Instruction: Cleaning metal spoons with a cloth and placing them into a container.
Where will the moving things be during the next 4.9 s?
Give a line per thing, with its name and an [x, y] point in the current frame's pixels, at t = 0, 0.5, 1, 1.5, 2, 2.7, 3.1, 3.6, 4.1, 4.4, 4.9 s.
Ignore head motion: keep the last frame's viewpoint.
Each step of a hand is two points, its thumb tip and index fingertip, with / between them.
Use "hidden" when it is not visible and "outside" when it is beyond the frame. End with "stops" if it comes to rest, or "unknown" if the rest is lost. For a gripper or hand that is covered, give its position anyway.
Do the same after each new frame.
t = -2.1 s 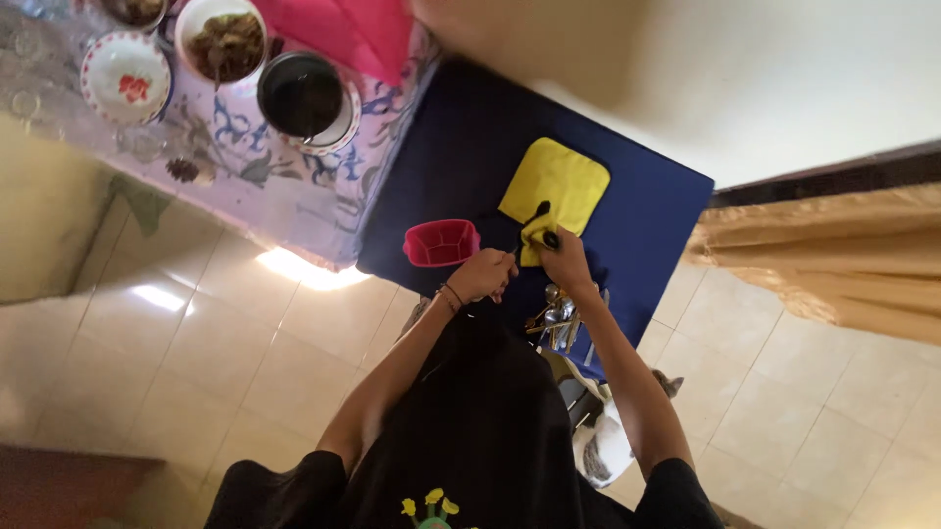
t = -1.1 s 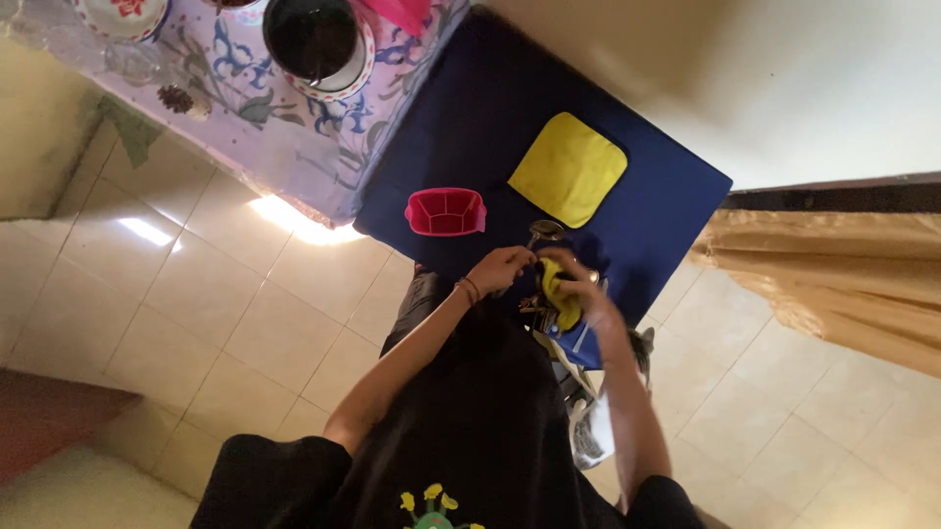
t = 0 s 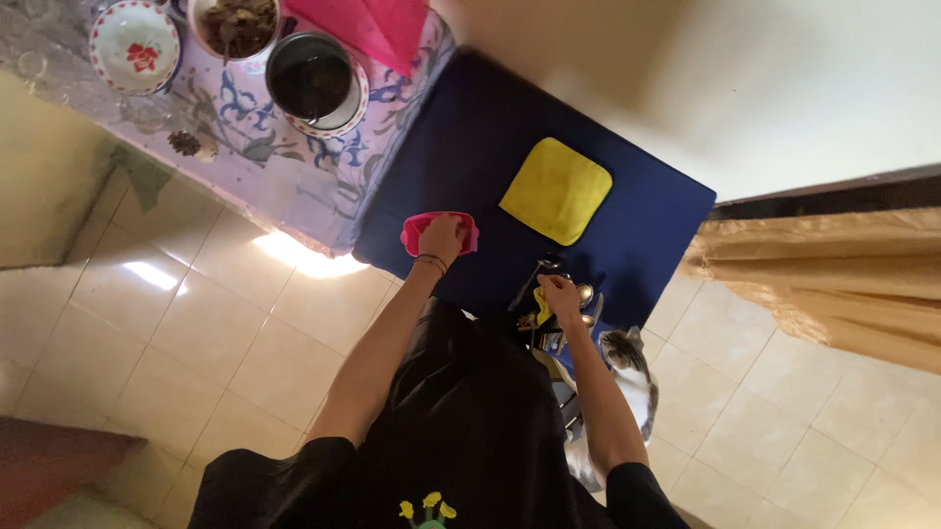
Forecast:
yellow and grey wiping cloth: [540, 306] [541, 303] [478, 243] [470, 248] [481, 272] [477, 266] [485, 265] [512, 295] [493, 290] [465, 281] [440, 279]
left hand: [463, 229]/[459, 222] [446, 209]/[445, 203] [466, 213]/[461, 208] [454, 212]/[470, 223] [437, 196]/[459, 216] [448, 210]/[473, 219] [464, 214]/[488, 226] [418, 198]/[428, 197] [484, 274]/[481, 256] [472, 287]/[467, 264] [455, 277]/[444, 265]
right hand: [540, 275]/[541, 278] [537, 273]/[537, 266] [469, 240]/[484, 210] [470, 242]/[482, 224] [474, 264]/[484, 246] [467, 264]/[478, 234] [473, 265]/[487, 237] [522, 277]/[524, 268] [505, 280]/[505, 273] [517, 260]/[500, 256] [562, 294]/[561, 291]

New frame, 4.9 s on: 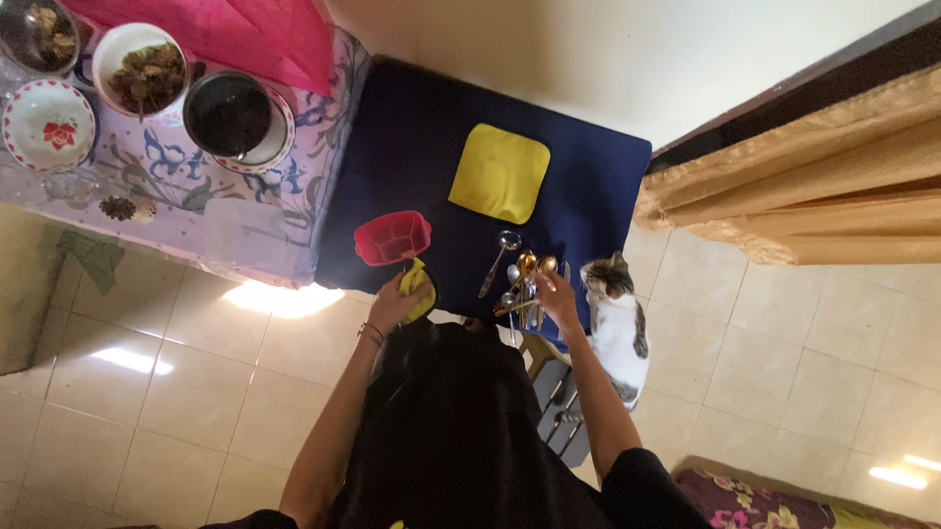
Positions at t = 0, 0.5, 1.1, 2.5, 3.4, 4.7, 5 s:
yellow and grey wiping cloth: [416, 291] [411, 292] [404, 292] [498, 297] [464, 270] [496, 266] [519, 264]
pink plastic spatula: hidden hidden hidden [423, 228] [446, 220] [513, 233] [491, 290]
white and tabby cat: [617, 329] [619, 321] [656, 364] [624, 316] stops
left hand: [430, 286]/[417, 276] [423, 289]/[412, 283] [416, 287]/[406, 279] [429, 236]/[415, 218] [444, 222]/[446, 203] [467, 292]/[462, 284] [479, 305]/[469, 309]
right hand: [539, 276]/[538, 273] [570, 289]/[583, 287] [618, 335]/[656, 322] [508, 278]/[505, 276] [466, 247]/[460, 228] [508, 256]/[504, 250] [531, 249]/[528, 244]

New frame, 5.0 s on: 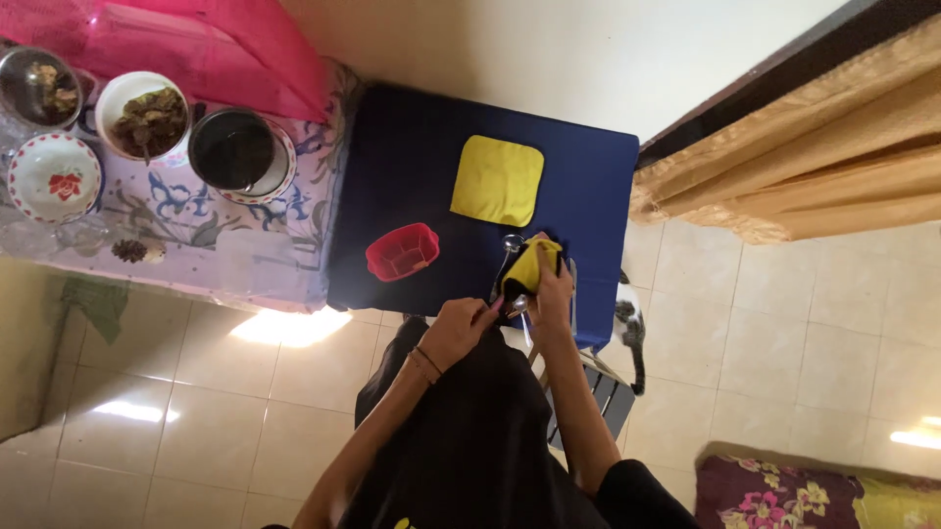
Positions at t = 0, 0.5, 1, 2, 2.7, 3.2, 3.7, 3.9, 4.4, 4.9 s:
red plastic cutlery holder: [403, 251] [403, 251] [403, 251] [403, 245] [415, 245] [414, 249] [413, 257] [422, 250] [420, 219] [414, 206]
yellow and grey wiping cloth: [529, 266] [540, 252] [566, 233] [453, 259] [449, 278] [590, 246] [587, 214] stops
pink plastic spatula: [504, 294] [506, 290] [516, 290] [425, 253] stops
left hand: [495, 309]/[485, 315] [493, 312]/[490, 314] [478, 331]/[475, 333] [413, 278]/[399, 264] [449, 280]/[445, 271] [424, 282]/[410, 272] [412, 286]/[388, 236] [414, 272]/[401, 227] [408, 246]/[396, 193] [403, 246]/[368, 211]
right hand: [539, 251]/[536, 246] [542, 236]/[537, 234] [569, 228]/[575, 213] [438, 234]/[440, 224] [474, 277]/[473, 259] [590, 240]/[615, 228] [560, 296]/[563, 295] [553, 297]/[559, 296] [505, 270]/[516, 269] [510, 260]/[519, 266]

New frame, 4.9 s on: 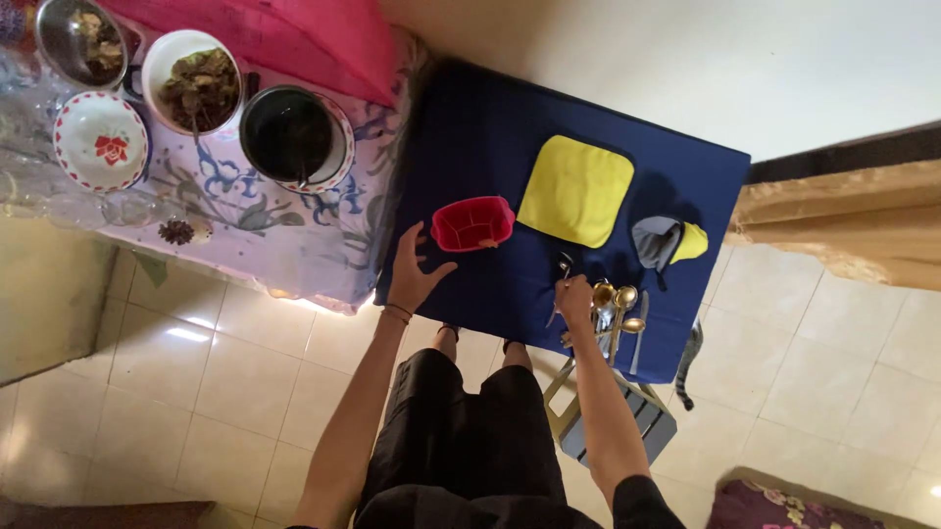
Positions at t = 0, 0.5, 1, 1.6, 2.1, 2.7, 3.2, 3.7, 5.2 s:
red plastic cutlery holder: [472, 223] [476, 239] [471, 250] [487, 251] [483, 247] stops
small steel ladle: [562, 276] [527, 260] [489, 254] [459, 260] [462, 231] stops
left hand: [454, 267]/[421, 223] [445, 246]/[445, 217] [447, 251]/[449, 225] [448, 252]/[451, 241] [457, 252]/[449, 228] [448, 302]/[437, 290] [456, 336]/[452, 330] [453, 342]/[452, 337] [445, 333]/[446, 330]
right hand: [562, 277]/[571, 284] [515, 258]/[520, 251] [483, 257]/[485, 239] [475, 268]/[470, 242] [568, 394]/[571, 391] [607, 336]/[615, 329] [607, 321]/[619, 303] [615, 340]/[621, 342] [601, 326]/[603, 326]

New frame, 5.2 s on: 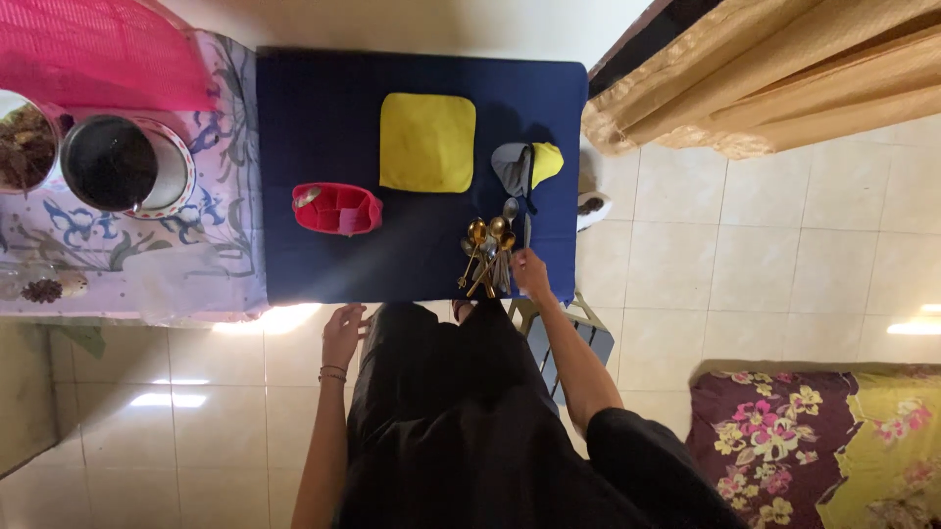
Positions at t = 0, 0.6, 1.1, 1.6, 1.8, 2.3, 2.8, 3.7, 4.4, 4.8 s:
red plastic cutlery holder: [337, 209] [337, 209] [337, 209] [337, 209] [337, 209] [337, 209] [337, 209] [337, 209] [342, 203] [357, 212]
silver tablespoon: [512, 217] [531, 226] [425, 239] [393, 243] [393, 243] [392, 249] [397, 230] [380, 230] [366, 172] [376, 193]
silver tablespoon: hidden hidden hidden [522, 213] [524, 214] [535, 190] [423, 232] [383, 227] [368, 172] [377, 194]
left hand: [357, 308]/[361, 305] [401, 285]/[406, 284] [429, 251]/[444, 252] [396, 258]/[411, 253] [395, 259]/[407, 258] [402, 262]/[405, 271] [417, 254]/[409, 248] [377, 247]/[387, 248] [334, 184]/[342, 161] [332, 209]/[326, 183]
right hand: [515, 257]/[518, 257] [533, 244]/[534, 240] [441, 270]/[437, 269] [517, 223]/[521, 219] [525, 217]/[528, 215] [544, 186]/[545, 183] [437, 214]/[441, 208] [373, 246]/[375, 235] [369, 177]/[355, 163] [386, 193]/[368, 181]

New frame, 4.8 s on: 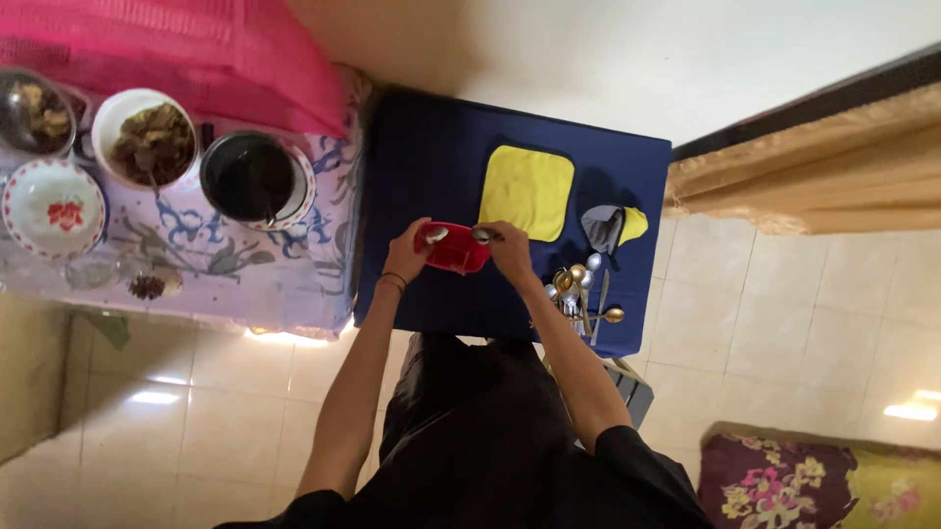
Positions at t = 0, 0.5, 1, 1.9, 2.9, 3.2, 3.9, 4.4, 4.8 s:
red plastic cutlery holder: [454, 248] [493, 261] [498, 259] [503, 251] stops
silver tablespoon: [482, 235] [510, 256] [520, 246] stops
silver tablespoon: [484, 237] [512, 258] hidden hidden hidden hidden hidden hidden hidden
silver tablespoon: hidden hidden hidden hidden [574, 265] [579, 271] [512, 310] [501, 285] [477, 281]
silver tablespoon: hidden hidden hidden hidden hidden hidden [618, 236] [507, 291] [481, 289]
left hand: [431, 242]/[428, 217] [461, 260]/[468, 233] [467, 269]/[456, 243] [447, 346]/[431, 357] [463, 314]/[460, 331] [473, 308]/[471, 325] [520, 295]/[521, 304] [510, 285]/[526, 285] [481, 277]/[495, 283]
right hand: [491, 236]/[478, 223] [519, 258]/[513, 244] [531, 261]/[535, 245] [702, 362]/[693, 353] [565, 286]/[569, 288] [572, 280]/[576, 283] [612, 247]/[609, 245] [513, 303]/[513, 288] [558, 298]/[566, 282]

